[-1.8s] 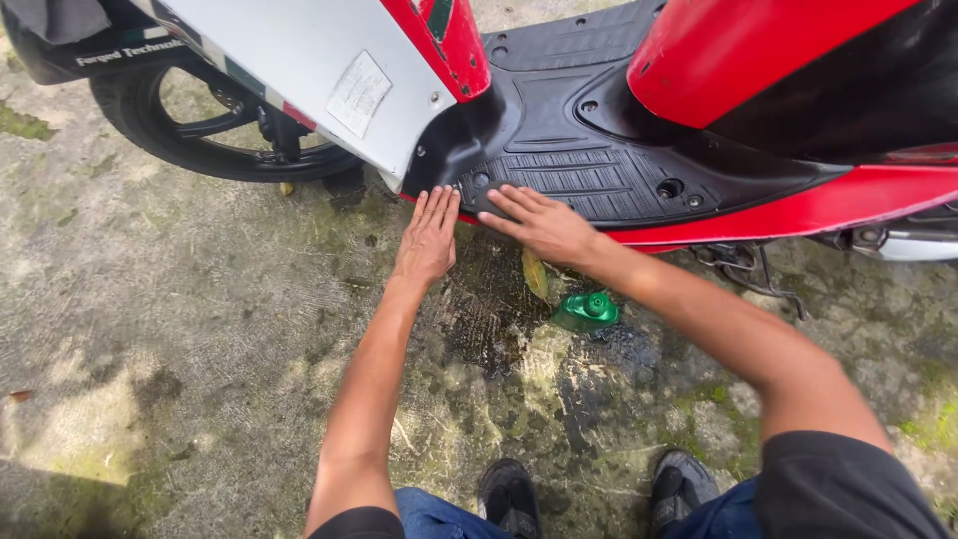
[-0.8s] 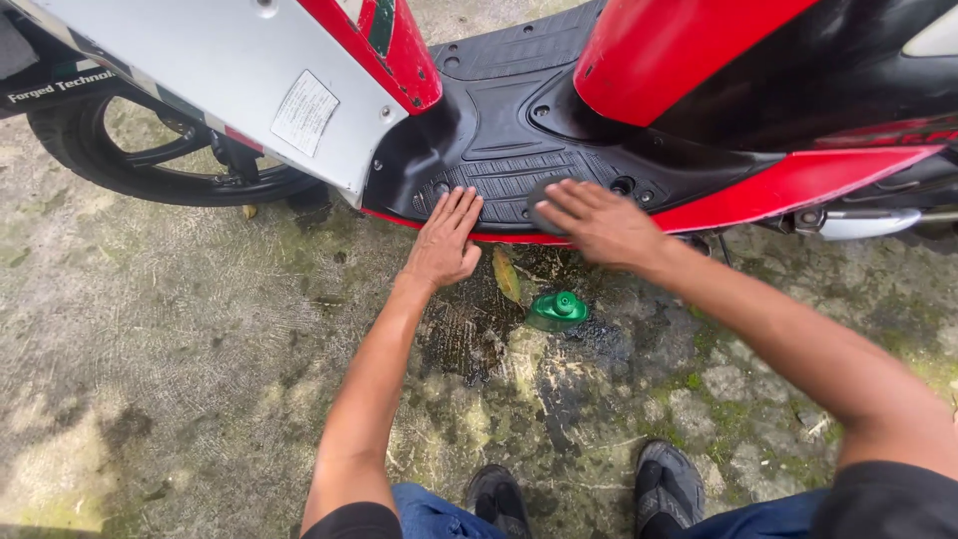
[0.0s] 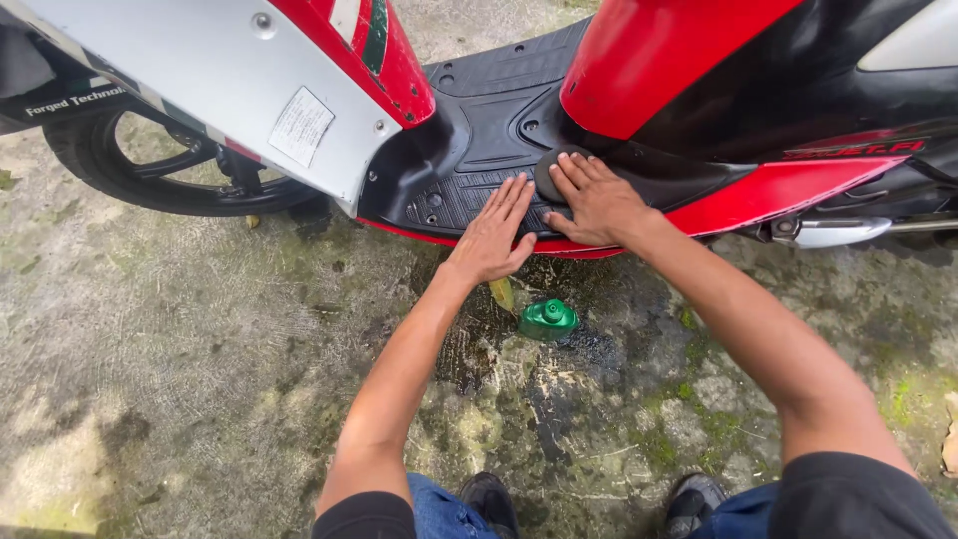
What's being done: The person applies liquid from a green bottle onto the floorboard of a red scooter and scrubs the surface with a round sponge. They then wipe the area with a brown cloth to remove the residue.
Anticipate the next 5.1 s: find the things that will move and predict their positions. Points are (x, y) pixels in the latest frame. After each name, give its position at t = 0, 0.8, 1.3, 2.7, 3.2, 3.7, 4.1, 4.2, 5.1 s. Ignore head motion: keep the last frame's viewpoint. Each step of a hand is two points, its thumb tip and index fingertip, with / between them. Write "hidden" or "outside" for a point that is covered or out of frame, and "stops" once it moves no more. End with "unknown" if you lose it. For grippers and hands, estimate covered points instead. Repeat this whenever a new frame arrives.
round dark gray sponge: (563, 175) (514, 162) (462, 140) (556, 147) (543, 146) (591, 176) (611, 168) (597, 171) (584, 177)
left hand: (532, 236)/(535, 180) (533, 182)/(534, 159) (484, 151)/(475, 131) (571, 160)/(559, 127) (552, 169)/(547, 161) (597, 195)/(602, 186) (612, 172)/(620, 179) (600, 188)/(601, 189) (587, 199)/(596, 183)
right hand: (551, 215)/(559, 169) (627, 228)/(626, 185) (640, 218)/(625, 194) (637, 214)/(625, 194) (656, 206)/(656, 184) (663, 205)/(659, 184) (670, 204)/(662, 184) (670, 206)/(661, 185) (690, 205)/(674, 179)

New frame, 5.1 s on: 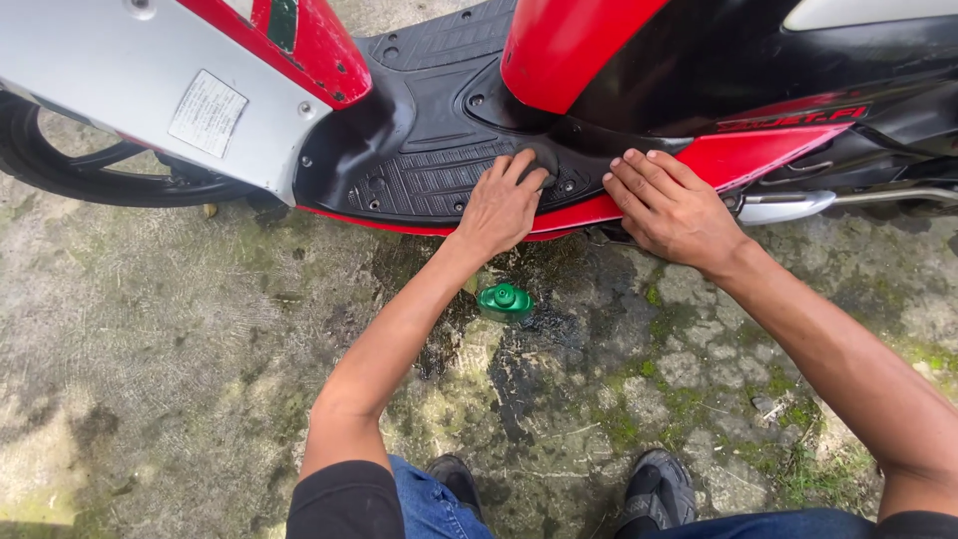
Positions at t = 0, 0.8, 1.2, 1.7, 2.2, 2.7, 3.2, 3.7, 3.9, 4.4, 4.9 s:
round dark gray sponge: (528, 166) (491, 163) (496, 191) (411, 192) (369, 190) (525, 213) (632, 183) (645, 188) (810, 151) (745, 160) (677, 176)
left hand: (531, 189)/(543, 172) (502, 190)/(504, 160) (500, 221)/(503, 186) (429, 209)/(424, 181) (397, 211)/(384, 185) (511, 234)/(542, 214) (614, 215)/(657, 179) (612, 216)/(659, 186) (731, 186)/(796, 139) (687, 193)/(743, 153) (632, 212)/(673, 174)
right hand: (623, 198)/(606, 170) (625, 198)/(609, 170) (617, 202)/(600, 174) (592, 209)/(579, 181) (586, 210)/(573, 182) (633, 205)/(613, 169) (718, 189)/(705, 147) (773, 179)/(761, 148) (834, 156)/(827, 129) (811, 174)/(800, 141) (772, 181)/(756, 150)

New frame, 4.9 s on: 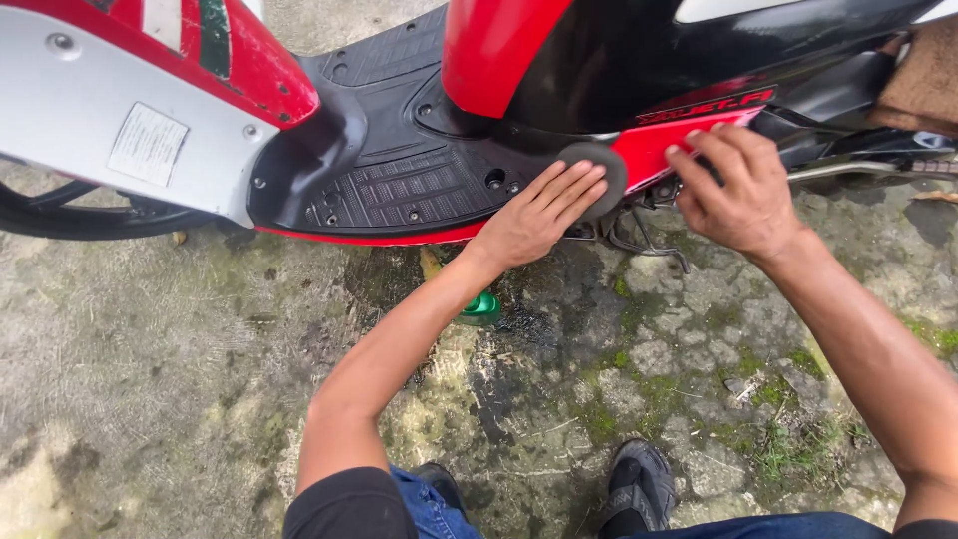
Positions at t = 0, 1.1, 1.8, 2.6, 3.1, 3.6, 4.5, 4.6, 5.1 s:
round dark gray sponge: (587, 180) (319, 253) (307, 154) (437, 174) (401, 162) (372, 163) stops
brown cloth: (919, 82) (919, 82) (919, 82) (919, 82) (919, 82) (919, 82) (737, 182) (699, 198) (631, 207)
left hand: (570, 215)/(601, 175) (339, 258)/(344, 253) (368, 174)/(363, 148) (474, 191)/(478, 162) (429, 152)/(400, 140) (586, 206)/(568, 148) (664, 208)/(662, 139) (666, 192)/(666, 135) (613, 169)/(611, 199)
right hand: (692, 174)/(671, 146) (549, 203)/(526, 179) (524, 208)/(502, 185) (572, 218)/(548, 179) (637, 181)/(615, 141) (806, 105)/(831, 79) (774, 126)/(744, 100) (703, 170)/(696, 103) (640, 168)/(624, 149)

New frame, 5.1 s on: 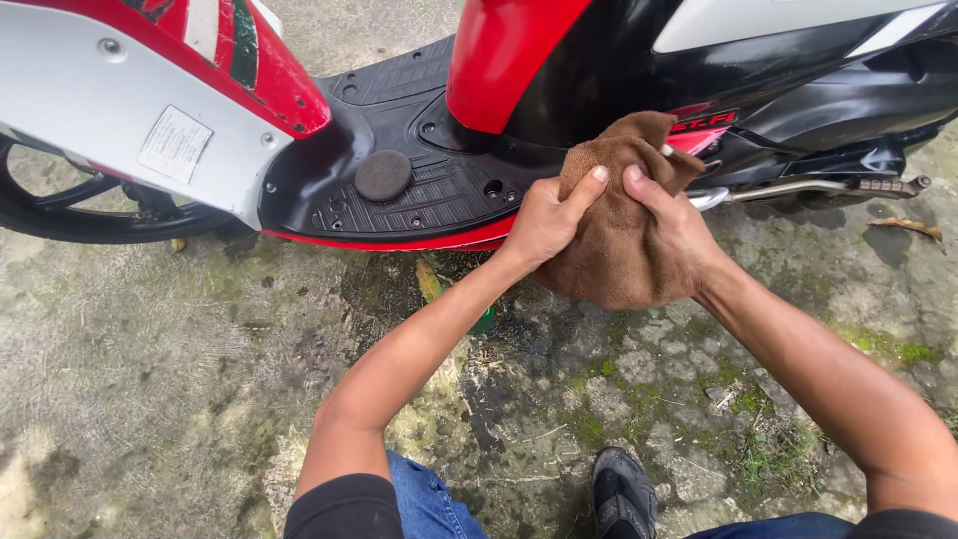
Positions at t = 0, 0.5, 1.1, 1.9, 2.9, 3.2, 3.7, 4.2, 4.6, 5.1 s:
brown cloth: (621, 214) (584, 197) (610, 194) (537, 210) (497, 165) (524, 174) (522, 187) (512, 202) (611, 165) (523, 199)
left hand: (606, 178)/(604, 207) (573, 194)/(566, 168) (519, 197)/(531, 194) (512, 210)/(508, 174) (526, 202)/(517, 175) (558, 198)/(533, 162) (560, 181)/(538, 175) (544, 214)/(524, 196) (642, 201)/(646, 182) (541, 233)/(557, 220)
right hand: (630, 177)/(616, 162) (585, 212)/(577, 181) (627, 169)/(627, 163) (546, 212)/(544, 186) (523, 207)/(515, 176) (585, 196)/(570, 175) (674, 136)/(659, 123) (720, 58)/(712, 47) (755, 104)/(745, 87) (800, 118)/(784, 103)

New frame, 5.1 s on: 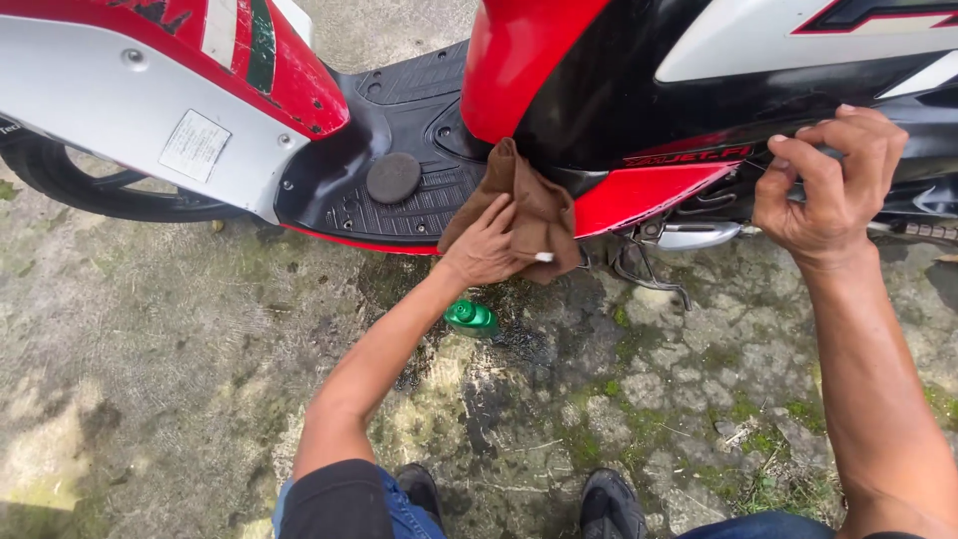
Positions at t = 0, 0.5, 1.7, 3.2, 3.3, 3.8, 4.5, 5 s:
brown cloth: (516, 214) (601, 200) (495, 215) (452, 208) (473, 211) (448, 205) (521, 210) (440, 172)
left hand: (534, 250)/(550, 238) (610, 239)/(623, 200) (529, 235)/(516, 200) (429, 257)/(416, 210) (416, 242)/(410, 213) (378, 217)/(364, 187) (400, 209)/(392, 182) (382, 215)/(374, 193)
right hand: (797, 158)/(776, 142) (821, 147)/(808, 131) (759, 152)/(744, 135) (445, 253)/(437, 203) (466, 253)/(457, 208) (422, 259)/(415, 201) (491, 228)/(495, 198) (410, 193)/(429, 157)

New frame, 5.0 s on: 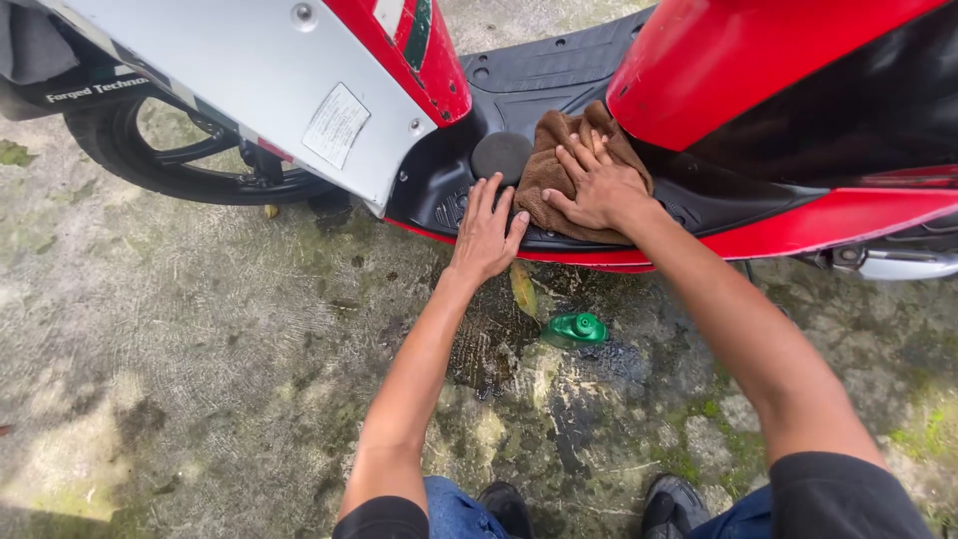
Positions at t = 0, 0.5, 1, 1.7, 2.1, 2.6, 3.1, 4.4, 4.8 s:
brown cloth: (582, 175) (684, 229) (607, 214) (630, 223) (667, 219) (652, 239) (739, 219) (656, 218) (602, 213)
left hand: (526, 218)/(510, 192) (526, 216)/(512, 187) (527, 231)/(512, 192) (535, 261)/(518, 200) (538, 265)/(519, 200) (548, 277)/(533, 207) (549, 275)/(541, 209) (618, 261)/(623, 212) (599, 258)/(609, 208)
right hand: (550, 195)/(564, 157) (645, 256)/(656, 205) (572, 247)/(578, 193) (613, 254)/(603, 230) (655, 239)/(632, 204) (672, 251)/(617, 243) (765, 191)/(717, 180) (636, 264)/(640, 184) (602, 265)/(594, 174)

